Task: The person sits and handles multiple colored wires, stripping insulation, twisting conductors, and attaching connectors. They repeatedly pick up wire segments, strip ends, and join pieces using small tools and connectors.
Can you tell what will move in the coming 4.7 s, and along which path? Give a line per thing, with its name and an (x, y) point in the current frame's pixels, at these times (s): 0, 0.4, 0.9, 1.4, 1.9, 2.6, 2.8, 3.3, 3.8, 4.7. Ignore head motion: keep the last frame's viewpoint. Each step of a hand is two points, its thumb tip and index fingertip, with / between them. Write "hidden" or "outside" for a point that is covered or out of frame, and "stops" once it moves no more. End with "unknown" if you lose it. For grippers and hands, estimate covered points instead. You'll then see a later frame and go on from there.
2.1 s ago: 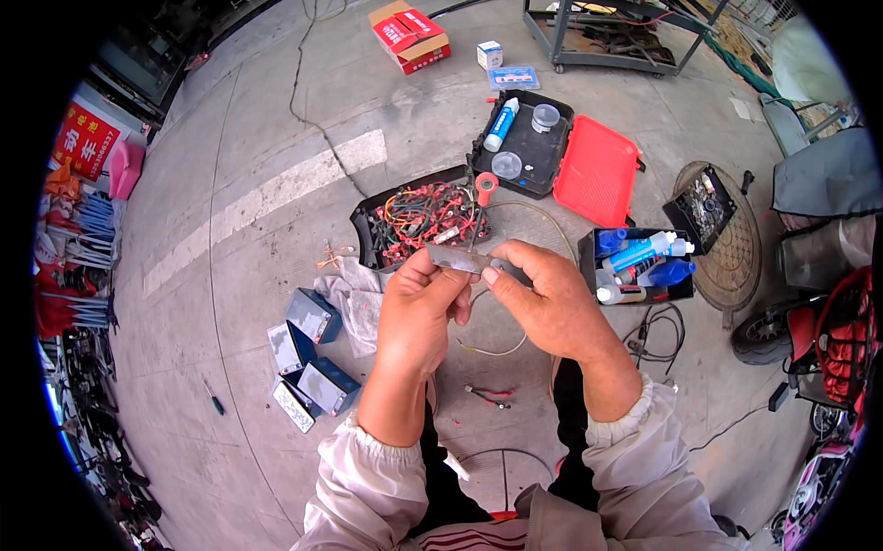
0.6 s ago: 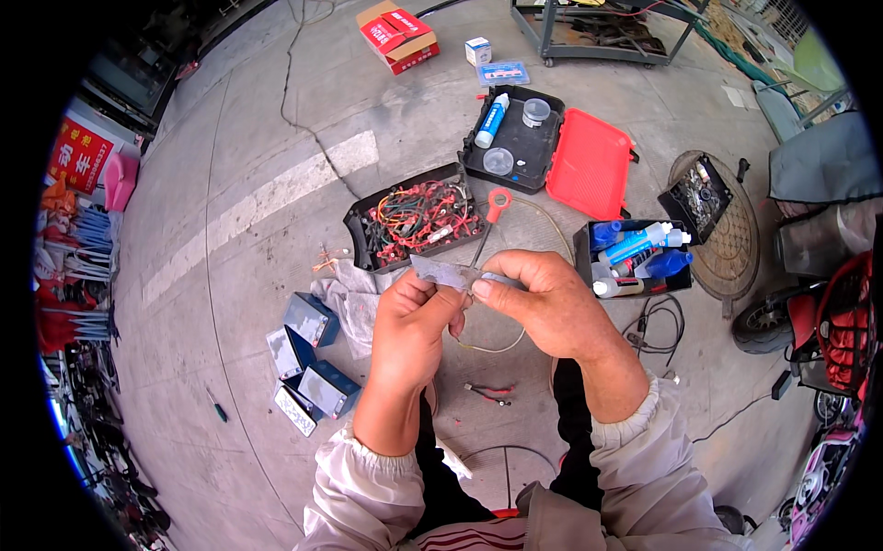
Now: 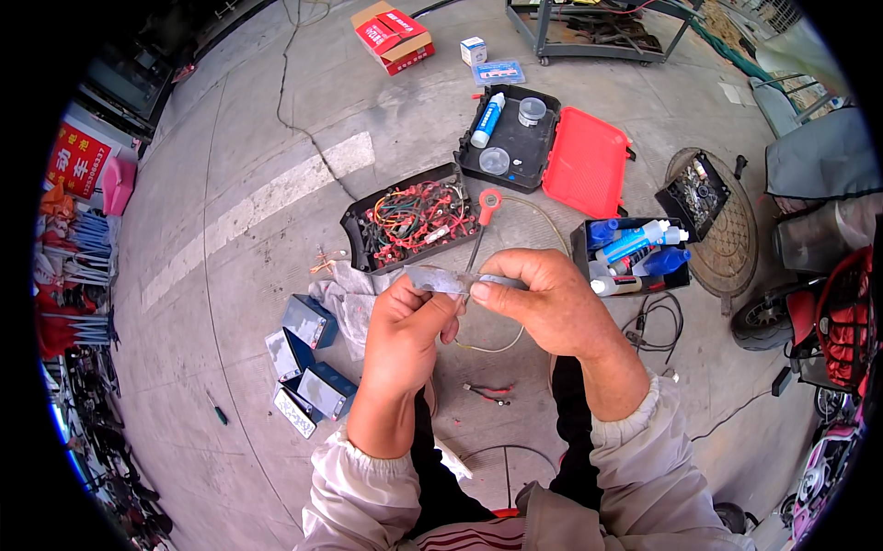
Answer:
metal utility knife blade: (462, 281) (498, 248) (464, 283) (464, 288) (469, 286) (464, 284) (465, 287) (486, 260) (462, 290) (463, 290)
short wire with red ring terminal: (477, 244) (483, 257) (476, 248) (478, 249) (478, 250) (473, 254) (474, 254) (474, 263) stops
left hand: (451, 293)/(454, 291) (456, 293)/(463, 295) (451, 292)/(462, 272) (452, 297)/(461, 275) (452, 297)/(459, 288) (452, 299)/(460, 292) (453, 301)/(457, 293) (452, 303)/(466, 284) (447, 307)/(445, 307) (444, 312)/(450, 306)
right hand: (477, 291)/(482, 293) (499, 273)/(503, 276) (479, 296)/(489, 300) (481, 297)/(487, 298) (485, 293)/(487, 290) (479, 295)/(488, 295) (480, 297)/(487, 297) (497, 274)/(504, 284) (479, 298)/(485, 301) (479, 298)/(487, 304)

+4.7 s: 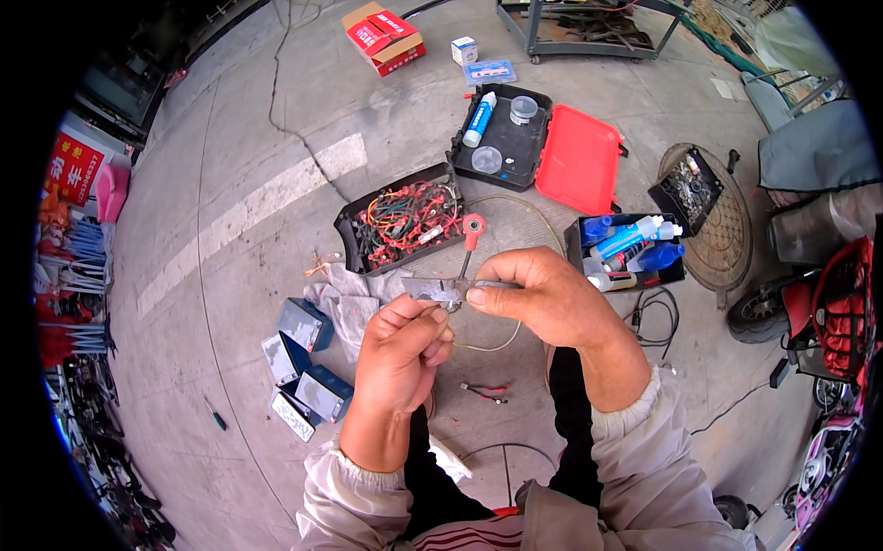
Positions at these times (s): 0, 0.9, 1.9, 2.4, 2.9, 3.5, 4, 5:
metal utility knife blade: (458, 289) (477, 269) (486, 273) (471, 288) (472, 286) (471, 278) (507, 233) (465, 271)
short wire with red ring terminal: (466, 262) (470, 278) (475, 283) (469, 276) (471, 277) (471, 272) (487, 274) (457, 258)
left hand: (440, 312)/(446, 305) (445, 324)/(459, 287) (449, 331)/(466, 296) (443, 330)/(457, 298) (447, 334)/(460, 304) (447, 327)/(460, 288) (470, 319)/(473, 293) (455, 301)/(455, 289)
right hand: (474, 297)/(483, 303) (485, 275)/(495, 289) (498, 279)/(501, 281) (486, 297)/(490, 306) (488, 294)/(496, 301) (484, 293)/(484, 289) (490, 262)/(490, 268) (469, 295)/(464, 273)

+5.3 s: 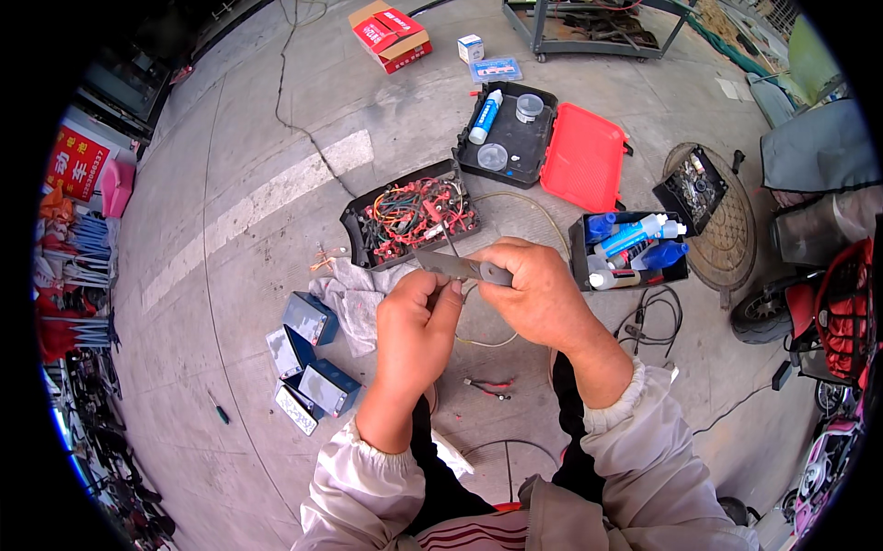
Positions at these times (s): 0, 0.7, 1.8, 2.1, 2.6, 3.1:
metal utility knife blade: (464, 267) (495, 248) (460, 241) (474, 231) (437, 265) (482, 258)
short wire with red ring terminal: (450, 245) (453, 239) (455, 270) (450, 269) (438, 275) (440, 263)
left hand: (454, 286)/(452, 289) (474, 298)/(465, 257) (452, 272)/(457, 262) (441, 261)/(451, 255) (423, 235)/(433, 237) (385, 221)/(402, 220)
right hand: (481, 284)/(474, 259) (477, 267)/(465, 275) (462, 278)/(463, 297) (458, 271)/(454, 285) (444, 297)/(453, 297) (473, 301)/(479, 317)

